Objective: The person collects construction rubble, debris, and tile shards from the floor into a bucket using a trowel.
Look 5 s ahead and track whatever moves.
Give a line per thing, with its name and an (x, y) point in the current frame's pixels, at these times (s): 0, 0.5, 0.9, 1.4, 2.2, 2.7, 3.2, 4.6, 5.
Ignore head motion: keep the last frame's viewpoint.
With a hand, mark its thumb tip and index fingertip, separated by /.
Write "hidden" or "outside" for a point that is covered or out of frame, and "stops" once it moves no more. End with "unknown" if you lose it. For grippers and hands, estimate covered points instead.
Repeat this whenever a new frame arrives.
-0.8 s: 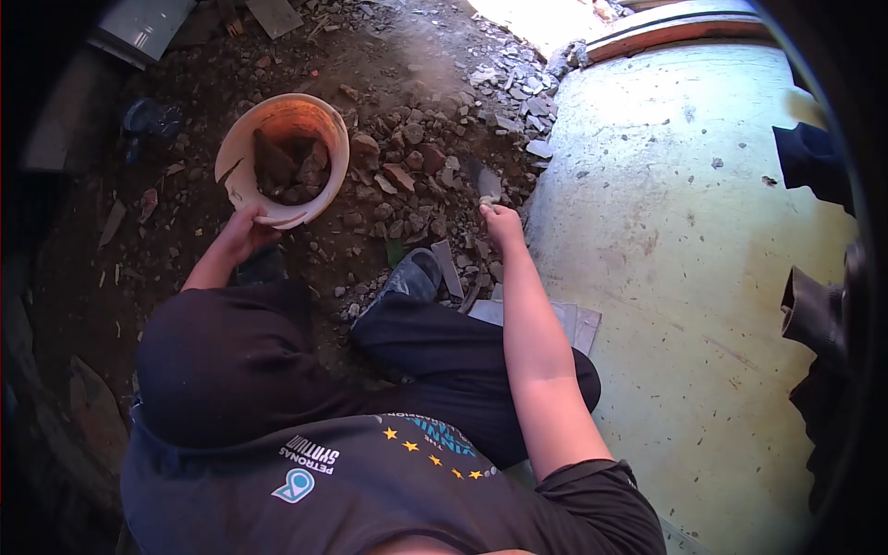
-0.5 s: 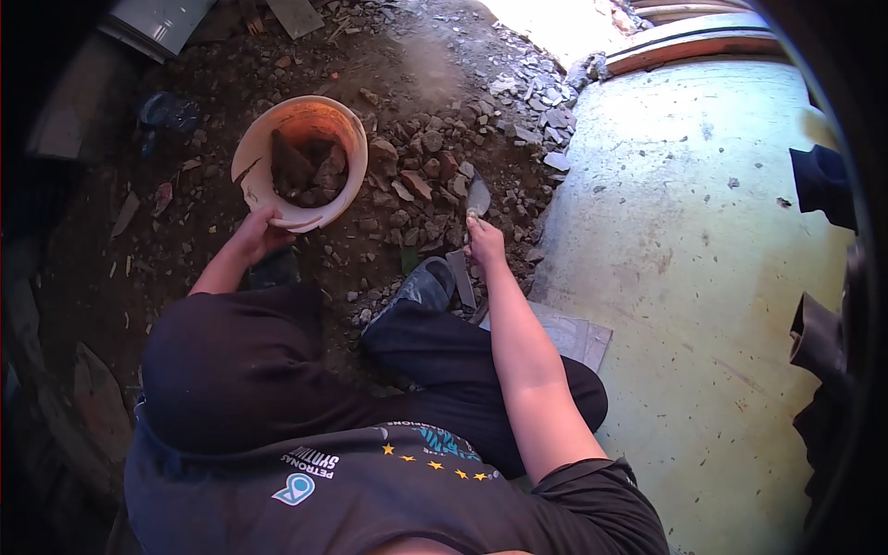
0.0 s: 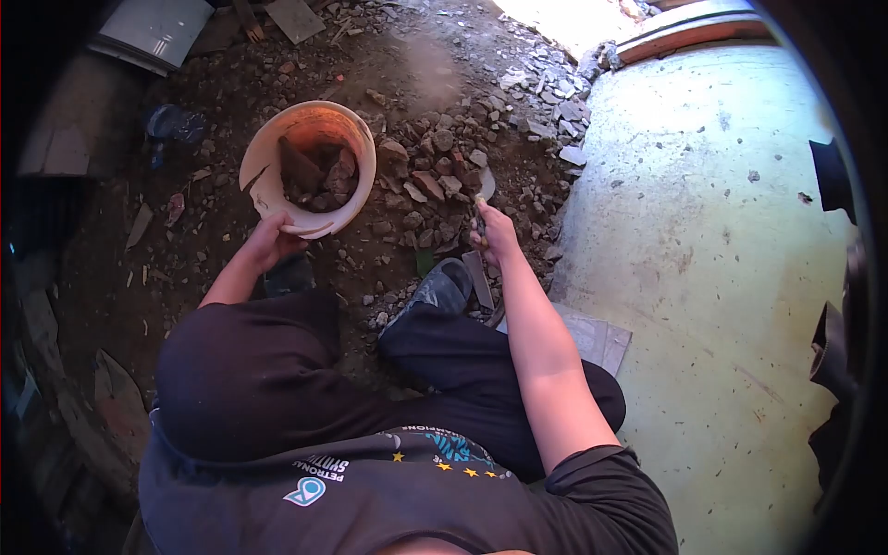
small metal trowel: (484, 190) (480, 196) (466, 185) (471, 168) (521, 159) (477, 178) (498, 195) (486, 169) (403, 135)
right hand: (482, 204)/(478, 214) (488, 205)/(485, 213) (466, 196)/(459, 204) (481, 187)/(468, 190) (502, 177)/(512, 179) (469, 195)/(468, 200) (505, 211)/(508, 218) (494, 186)/(487, 190) (427, 176)/(429, 163)

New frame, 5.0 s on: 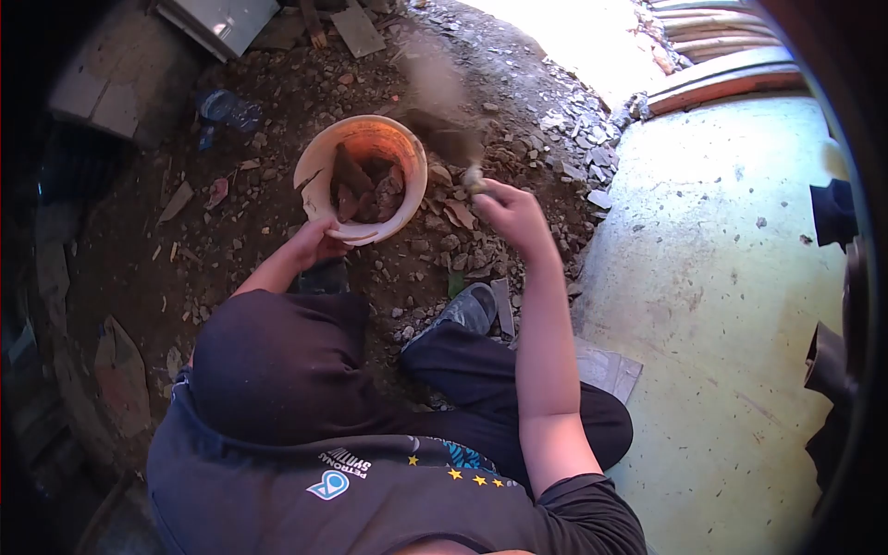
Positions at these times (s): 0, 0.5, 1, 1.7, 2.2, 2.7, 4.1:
small metal trowel: (463, 160) (535, 237) (433, 246) (444, 229) (471, 237) (480, 218) (564, 230)
right hand: (481, 199)/(482, 188) (546, 248)/(550, 245) (446, 251)/(451, 267) (474, 239)/(462, 243) (492, 245)/(488, 255) (483, 228)/(478, 228) (546, 239)/(555, 239)

